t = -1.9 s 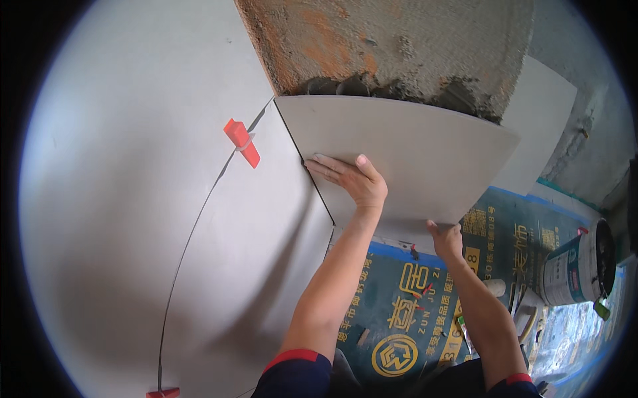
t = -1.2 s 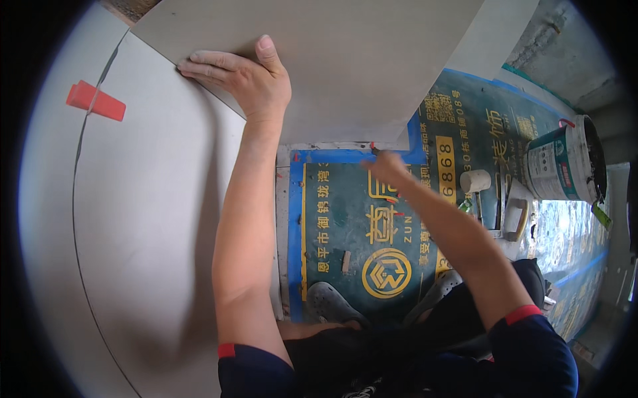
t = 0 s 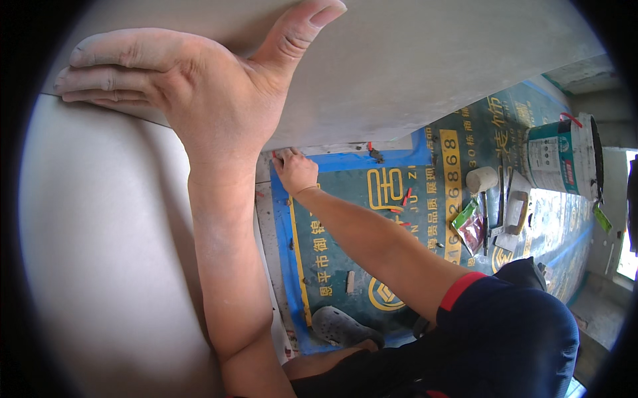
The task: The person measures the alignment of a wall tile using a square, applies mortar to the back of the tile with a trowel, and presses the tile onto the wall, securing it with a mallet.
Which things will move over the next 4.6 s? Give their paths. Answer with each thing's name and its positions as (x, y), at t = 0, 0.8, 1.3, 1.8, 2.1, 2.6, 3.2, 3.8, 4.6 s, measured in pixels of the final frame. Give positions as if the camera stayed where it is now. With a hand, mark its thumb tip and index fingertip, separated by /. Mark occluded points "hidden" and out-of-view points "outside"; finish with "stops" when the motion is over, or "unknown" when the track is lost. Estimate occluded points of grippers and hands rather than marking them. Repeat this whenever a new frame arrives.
large grey wall tile: (369, 65) (361, 31) (302, 33) (321, 24) (319, 19) (365, 17) (413, 44) outside hidden
white rubber mallet: (481, 179) (481, 179) (481, 179) (481, 179) (481, 179) (481, 179) (477, 177) (458, 168) (383, 73)
left hand: (330, 46)/(96, 55) (305, 17)/(92, 52) (274, 34)/(96, 69) (269, 15)/(103, 62) unknown
right hand: (277, 160)/(283, 158) (459, 123)/(447, 129) (438, 72)/(413, 74) (448, 73)/(425, 70) (458, 81)/(441, 76) (485, 190)/(493, 198) (481, 216)/(484, 212) (485, 206)/(489, 199) (484, 154)/(473, 144)

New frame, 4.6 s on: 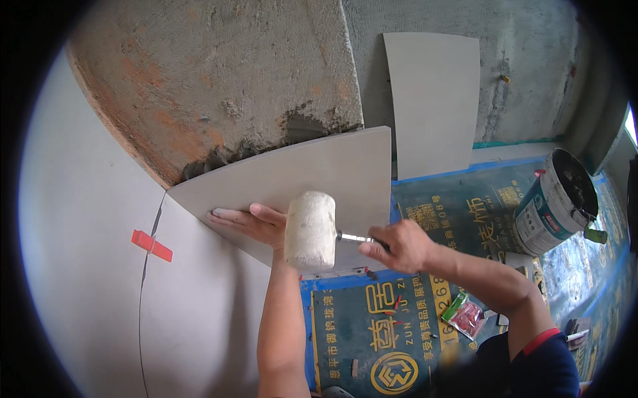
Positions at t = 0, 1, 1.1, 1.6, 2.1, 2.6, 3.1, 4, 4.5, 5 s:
large grey wall tile: hidden (307, 200) (316, 206) (312, 206) (310, 206) (307, 209) (293, 203) (307, 196) stops
white rubber mallet: (311, 231) (362, 292) (379, 303) (352, 281) (341, 275) (375, 343) (380, 348) stops
metal try square: (496, 281) (496, 281) (496, 281) (496, 281) (496, 281) (496, 281) (499, 278) (332, 338) (285, 321) (252, 293)
right hand: (364, 253)/(381, 250) (402, 293)/(412, 287) (411, 294)/(420, 284) (386, 278)/(395, 270) (381, 272)/(389, 268) (404, 353)/(410, 350) (494, 295)/(505, 292) (398, 329)/(394, 324) (329, 287)/(334, 289) (281, 258)/(280, 259)

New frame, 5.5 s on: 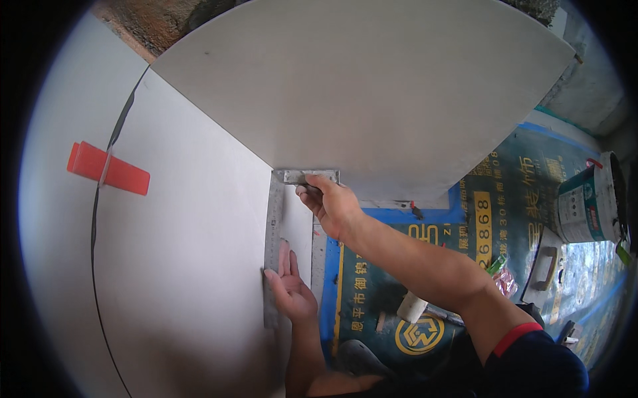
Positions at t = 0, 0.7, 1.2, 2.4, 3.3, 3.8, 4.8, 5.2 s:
white rubber mallet: (412, 306) (412, 306) (412, 306) (420, 216) (430, 207) (426, 187) (438, 233) (428, 228)
left hand: (266, 272)/(280, 245) (271, 272)/(277, 246) (269, 267)/(281, 244) (258, 264)/(270, 239) (261, 264)/(275, 238) (261, 264)/(273, 239) (254, 262)/(265, 236) (256, 262)/(269, 238)
right hand: (310, 176)/(308, 181) (312, 174)/(311, 182) (305, 191)/(304, 201) (481, 226)/(483, 214) (496, 206)/(497, 199) (498, 201)/(497, 193) (479, 225)/(477, 213) (480, 217)/(479, 206)

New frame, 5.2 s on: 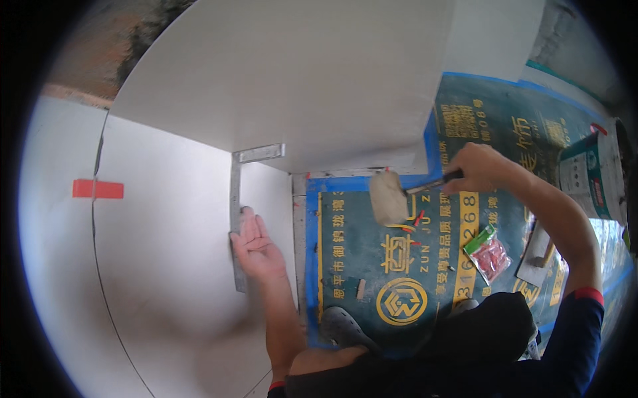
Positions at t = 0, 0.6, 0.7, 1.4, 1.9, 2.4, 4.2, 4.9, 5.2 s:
white rubber mallet: (388, 197) (386, 164) (371, 192) (345, 168) (373, 181) (368, 167) (318, 173) (455, 190) (427, 174)
metal try square: (235, 201) (235, 202) (235, 202) (239, 203) (241, 201) (242, 200) (242, 198) (312, 245) (320, 241)
right hand: (450, 185)/(453, 171) (470, 171)/(475, 160) (466, 184)/(467, 167) (460, 167)/(467, 157) (493, 192)/(497, 171) (493, 183)/(498, 172) (445, 170)/(449, 159) (477, 229)/(470, 246) (444, 202)/(439, 220)

